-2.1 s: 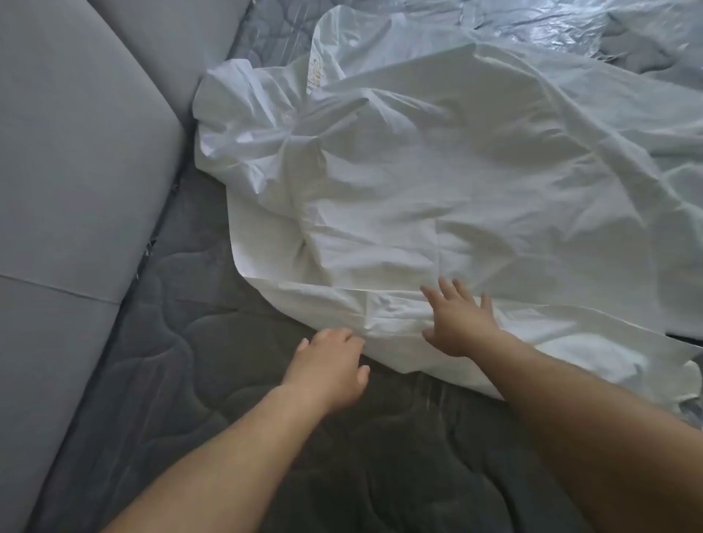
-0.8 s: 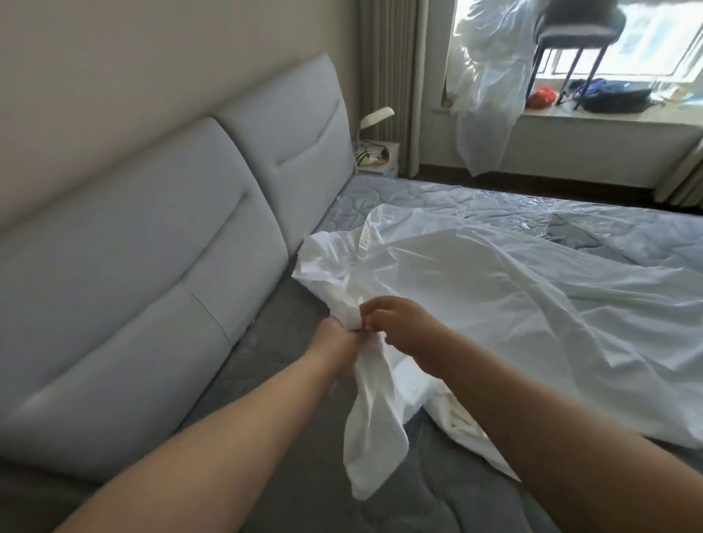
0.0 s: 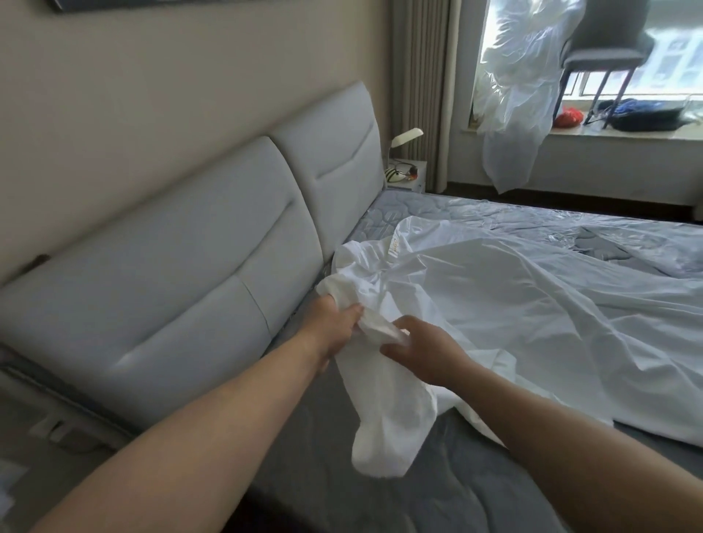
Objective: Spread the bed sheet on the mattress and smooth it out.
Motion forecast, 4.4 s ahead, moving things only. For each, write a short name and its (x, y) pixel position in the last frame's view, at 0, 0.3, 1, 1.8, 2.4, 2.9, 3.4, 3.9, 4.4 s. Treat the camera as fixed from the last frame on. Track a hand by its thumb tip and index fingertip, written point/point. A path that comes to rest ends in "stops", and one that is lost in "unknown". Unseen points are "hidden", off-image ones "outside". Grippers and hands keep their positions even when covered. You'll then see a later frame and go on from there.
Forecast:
white bed sheet: (500, 313) (456, 316) (320, 333) (287, 377) (423, 371) (423, 371) (423, 371) (430, 370) (436, 390)
left hand: (367, 302)/(357, 308) (316, 371)/(315, 364) (123, 404)/(126, 396) (125, 462)/(132, 456) (150, 482)/(146, 480) (238, 486)/(243, 481) (353, 530)/(357, 519) outside/(407, 513) outside
right hand: (382, 344)/(395, 327) (323, 352)/(318, 363) (222, 463)/(217, 440) (228, 499)/(228, 504) outside/(221, 526) (313, 524)/(318, 519) outside (483, 529)/(468, 502) (485, 532)/outside

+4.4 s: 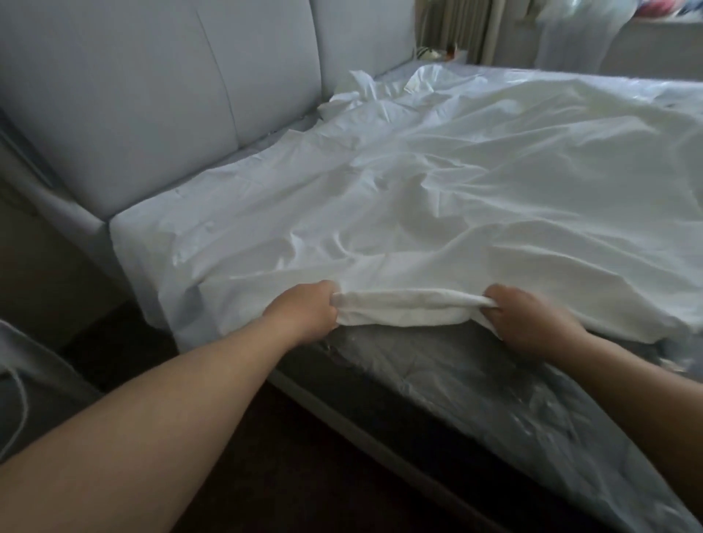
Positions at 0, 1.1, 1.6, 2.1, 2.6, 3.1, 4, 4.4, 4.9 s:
white bed sheet: (439, 192) (480, 299) (549, 278) (521, 243) (496, 220) (525, 220) (590, 278) (551, 251) (622, 275)
left hand: (326, 305)/(330, 302) (474, 502)/(487, 462) outside/(619, 451) (496, 380)/(510, 364) (435, 365)/(468, 342) (452, 340)/(474, 314) (612, 488)/(549, 415) (539, 428)/(549, 381) (499, 421)/(543, 452)
right hand: (484, 303)/(488, 314) (555, 504)/(535, 472) (634, 467)/(632, 435) (574, 422)/(563, 400) (502, 351)/(513, 337) outside outside/(531, 499) (639, 452)/(625, 431) outside

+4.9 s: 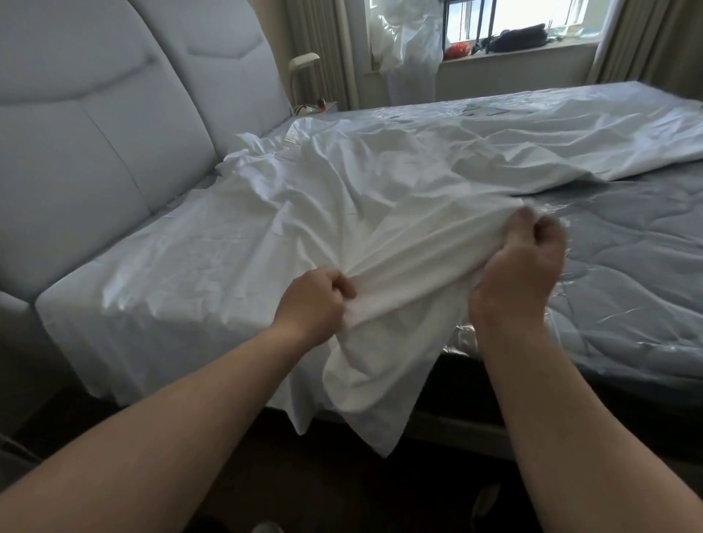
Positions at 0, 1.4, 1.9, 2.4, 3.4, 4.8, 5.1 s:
white bed sheet: (351, 198) (370, 197) (361, 191) (373, 195) (479, 229) (443, 252) (445, 249)
left hand: (331, 293)/(354, 299) (363, 273)/(359, 283) (335, 263)/(346, 286) (402, 277)/(400, 311) (630, 404)/(605, 362) (480, 350)/(441, 306) (492, 370)/(480, 333)
right hand: (524, 211)/(515, 220) (550, 248)/(541, 235) (408, 301)/(397, 293) (406, 304)/(401, 298) outside outside (699, 340)/outside

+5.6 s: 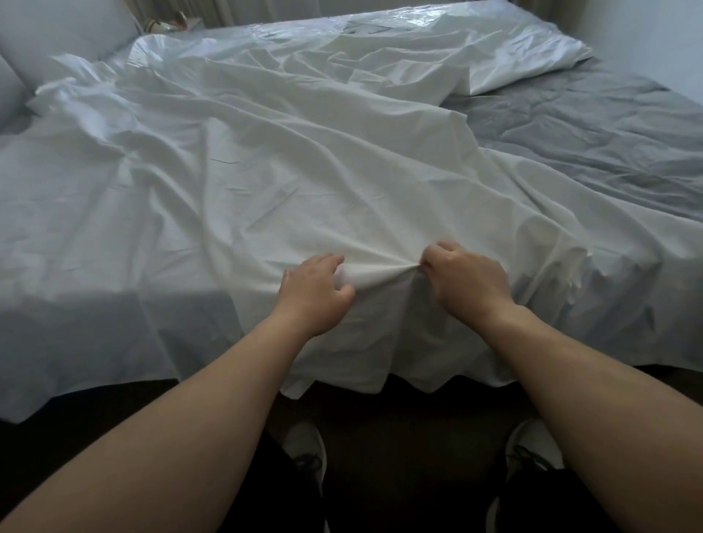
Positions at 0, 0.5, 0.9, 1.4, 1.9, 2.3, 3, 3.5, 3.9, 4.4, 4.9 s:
white bed sheet: (297, 181) (281, 179) (202, 171) (201, 171) (317, 169) (317, 169) (455, 122) (467, 127) (490, 136) (538, 136) (586, 141)
left hand: (347, 282)/(340, 255) (321, 276)/(315, 253) (184, 309)/(177, 287) (175, 322)/(178, 286) (400, 288)/(405, 265) (577, 233)/(582, 201) (610, 236)/(581, 216) (639, 226)/(618, 213) (666, 251)/(637, 225) (698, 218)/(681, 223) outside
right hand: (427, 262)/(429, 264) (497, 226)/(492, 206) (236, 288)/(241, 264) (251, 290)/(255, 293) (528, 242)/(526, 235) (661, 226)/(665, 215) (642, 185)/(635, 208) (651, 203)/(639, 210) outside outside outside

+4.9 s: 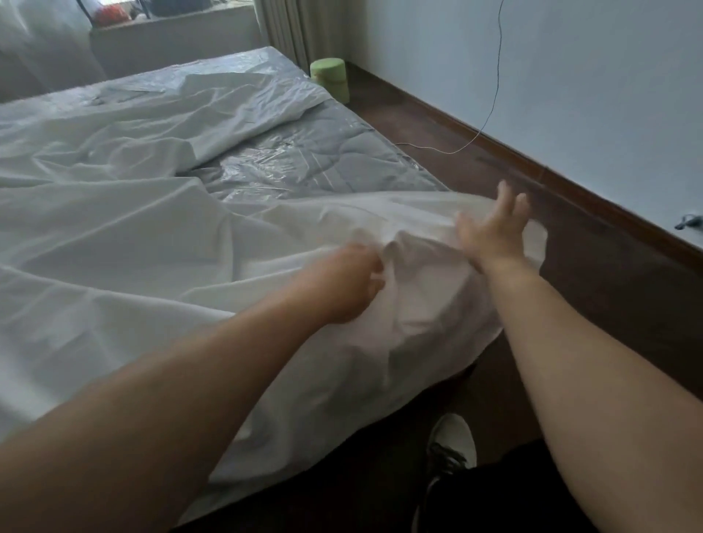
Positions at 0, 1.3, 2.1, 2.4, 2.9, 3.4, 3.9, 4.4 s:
white bed sheet: (165, 258) (257, 225) (211, 250) (236, 255) (251, 229) (247, 230) (261, 224) (297, 209)
left hand: (378, 271)/(377, 264) (425, 246)/(403, 229) (408, 250)/(397, 250) (439, 270)/(418, 263) (421, 278)/(402, 279) (429, 260)/(424, 265) (455, 275)/(427, 267) (485, 263)/(452, 244)
right hand: (459, 215)/(497, 190) (465, 173)/(478, 173) (386, 208)/(387, 203) (415, 191)/(417, 192) (437, 186)/(443, 171) (447, 154)/(447, 161) (459, 206)/(465, 221) (490, 137)/(492, 135)

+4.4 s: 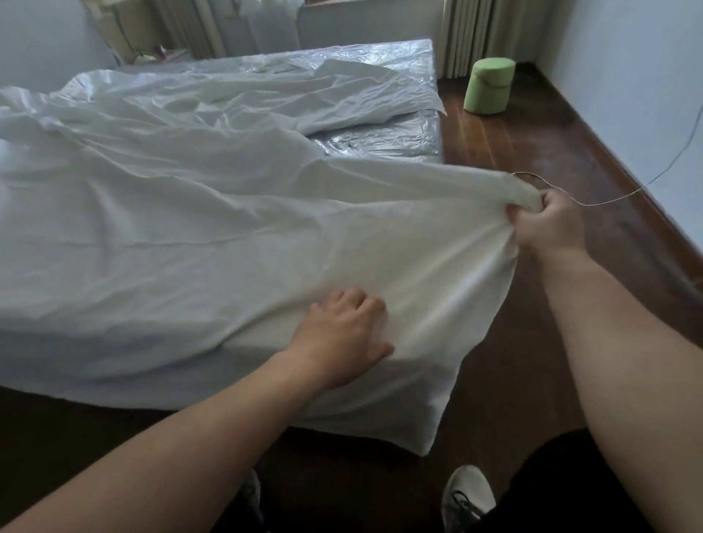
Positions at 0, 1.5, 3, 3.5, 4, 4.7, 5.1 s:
white bed sheet: (231, 214) (180, 203) (241, 172) (264, 175) (333, 132) (350, 109) (359, 112)
left hand: (392, 346)/(379, 308) (237, 329)/(233, 300) (374, 191)/(368, 182) (367, 200)/(355, 200) (437, 169)/(420, 176) (489, 141)/(494, 145) (528, 158)/(508, 166)
right hand: (507, 208)/(521, 207) (267, 325)/(265, 299) (386, 173)/(383, 177) (376, 171)/(385, 179) (505, 117)/(502, 134) (461, 125)/(445, 145) (467, 149)/(466, 158)

